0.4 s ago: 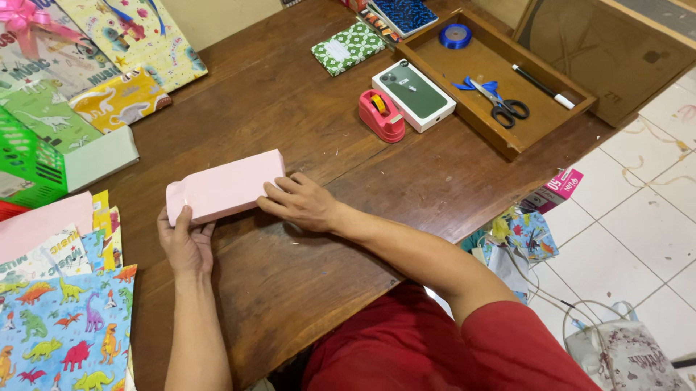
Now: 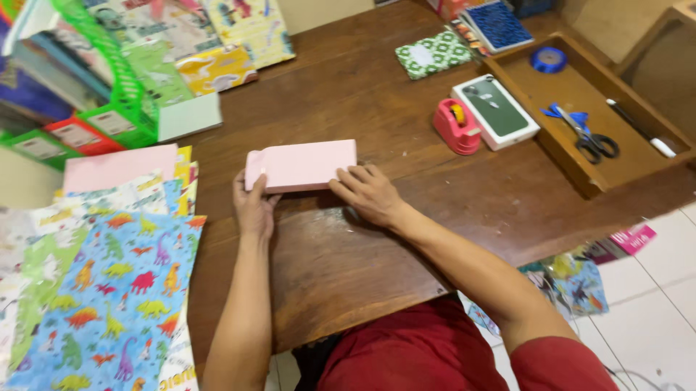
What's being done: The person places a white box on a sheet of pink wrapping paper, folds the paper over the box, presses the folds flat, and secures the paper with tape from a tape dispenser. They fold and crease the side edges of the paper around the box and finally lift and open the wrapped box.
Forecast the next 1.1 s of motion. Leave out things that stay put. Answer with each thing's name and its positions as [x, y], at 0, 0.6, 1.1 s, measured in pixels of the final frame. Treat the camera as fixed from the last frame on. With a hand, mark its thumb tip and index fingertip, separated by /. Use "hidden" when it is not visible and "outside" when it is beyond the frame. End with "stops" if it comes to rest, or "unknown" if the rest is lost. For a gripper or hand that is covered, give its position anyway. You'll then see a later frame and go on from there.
box wrapped in pink paper: [302, 166] [307, 164] [321, 165]
left hand: [262, 171]/[250, 162] [285, 149]/[226, 100] [317, 141]/[306, 114]
right hand: [347, 196]/[334, 181] [349, 159]/[357, 122] [355, 165]/[355, 153]

